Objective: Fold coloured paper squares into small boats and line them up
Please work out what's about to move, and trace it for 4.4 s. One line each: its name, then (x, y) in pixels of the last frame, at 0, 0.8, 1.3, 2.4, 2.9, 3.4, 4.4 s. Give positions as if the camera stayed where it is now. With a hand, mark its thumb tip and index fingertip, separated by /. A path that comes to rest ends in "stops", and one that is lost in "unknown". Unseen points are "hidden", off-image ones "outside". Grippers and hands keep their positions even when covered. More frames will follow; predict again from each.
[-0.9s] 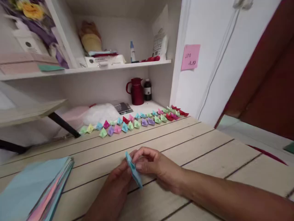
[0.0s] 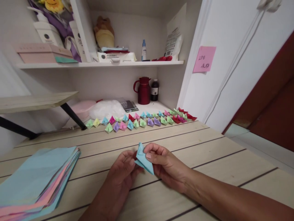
light blue folded paper: (144, 160) (143, 161) (143, 160) (135, 156) (141, 162) (142, 163) (143, 160)
left hand: (136, 159)/(137, 153) (142, 165)/(132, 145) (144, 167)/(131, 144) (133, 156)/(128, 140) (140, 163)/(134, 141) (137, 161)/(134, 142) (139, 161)/(135, 145)
right hand: (147, 157)/(146, 153) (143, 162)/(148, 160) (142, 162)/(146, 159) (150, 149)/(143, 144) (150, 142)/(144, 154) (151, 145)/(148, 159) (147, 154)/(149, 155)

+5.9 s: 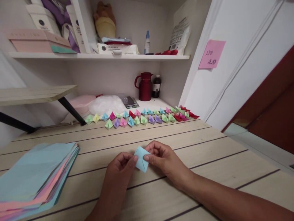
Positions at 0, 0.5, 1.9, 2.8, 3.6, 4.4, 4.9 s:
light blue folded paper: (142, 159) (140, 166) (139, 169) (138, 169) (139, 167) stops
left hand: (139, 156)/(136, 163) (139, 157)/(136, 156) (131, 168)/(134, 170) (129, 163)/(127, 170) (131, 168)/(133, 165) (130, 164)/(130, 165) (131, 165)/(138, 161)
right hand: (144, 157)/(146, 155) (142, 163)/(143, 164) (143, 166)/(142, 165) (143, 164)/(138, 160) (142, 168)/(142, 162) (141, 160)/(142, 159) (145, 159)/(139, 162)

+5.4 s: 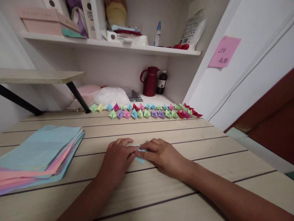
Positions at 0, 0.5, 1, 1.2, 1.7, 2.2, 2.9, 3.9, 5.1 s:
light blue folded paper: (140, 155) (140, 154) (138, 156) (138, 157) (138, 160) (134, 142) (146, 142) (143, 149) (142, 148)
left hand: (133, 153)/(140, 149) (133, 158)/(139, 148) (132, 153)/(135, 145) (133, 154)/(133, 148) (136, 154)/(135, 152) (136, 140)/(132, 141) (141, 146)/(136, 137) (135, 155)/(140, 148) (137, 147)/(135, 153)
right hand: (148, 158)/(136, 154) (148, 147)/(141, 141) (142, 153)/(139, 144) (141, 154)/(137, 143) (141, 155)/(142, 154) (147, 138)/(145, 136) (145, 146)/(145, 146) (148, 147)/(149, 151) (144, 145)/(148, 148)

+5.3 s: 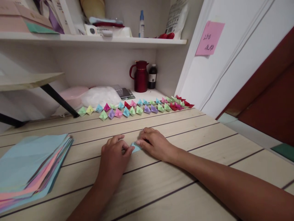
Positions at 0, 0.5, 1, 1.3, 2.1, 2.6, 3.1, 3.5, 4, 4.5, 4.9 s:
light blue folded paper: (135, 147) (134, 148) (135, 148) (135, 146) (133, 146) (140, 140) (141, 153) (132, 149) (132, 143) (132, 139) (131, 140)
left hand: (130, 147)/(128, 153) (128, 147)/(127, 151) (130, 148)/(134, 149) (130, 149)/(134, 151) (128, 152)/(128, 152) (133, 147)/(130, 130) (139, 152)/(144, 151) (132, 147)/(135, 144) (126, 140)/(133, 141) (133, 145)/(133, 147) (129, 140)/(130, 151)
right hand: (136, 143)/(141, 147) (137, 145)/(141, 144) (139, 144)/(137, 144) (138, 148)/(137, 144) (137, 150)/(136, 146) (143, 138)/(144, 142) (142, 135)/(140, 146) (137, 153)/(141, 156) (132, 145)/(133, 151) (132, 142)/(133, 152) (141, 131)/(138, 140)

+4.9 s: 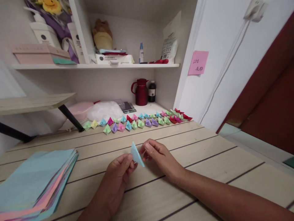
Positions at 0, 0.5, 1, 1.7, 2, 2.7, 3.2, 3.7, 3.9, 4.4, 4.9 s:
light blue folded paper: (136, 155) (143, 160) (144, 160) (143, 164) (141, 163) (133, 160) (138, 162) (136, 159) (137, 157) (137, 156) (144, 160)
left hand: (135, 155)/(135, 166) (139, 158)/(136, 172) (139, 158)/(135, 173) (139, 158)/(144, 161) (135, 156)/(144, 158) (131, 154)/(135, 159) (136, 157)/(138, 162) (135, 158)/(136, 159) (137, 159)/(137, 157) (137, 161)/(137, 171) unknown
right hand: (145, 146)/(142, 154) (146, 162)/(140, 152) (146, 159)/(140, 156) (148, 164)/(146, 165) (149, 159)/(139, 161) (144, 152)/(138, 152) (138, 170)/(140, 168) (138, 160)/(142, 168) (138, 160)/(142, 167) (138, 161)/(143, 168) (146, 160)/(147, 170)

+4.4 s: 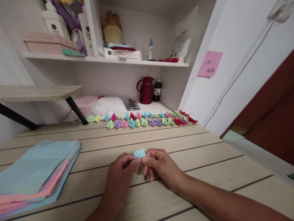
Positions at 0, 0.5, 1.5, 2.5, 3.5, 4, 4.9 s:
light blue folded paper: (140, 154) (147, 159) (144, 160) (144, 164) (143, 161) (143, 162) (146, 151)
right hand: (141, 159)/(146, 166) (150, 159)/(150, 169) (147, 160)/(149, 161) (146, 156)/(145, 163) (146, 158)/(145, 159) (146, 160)/(147, 161) (149, 151)/(150, 150)

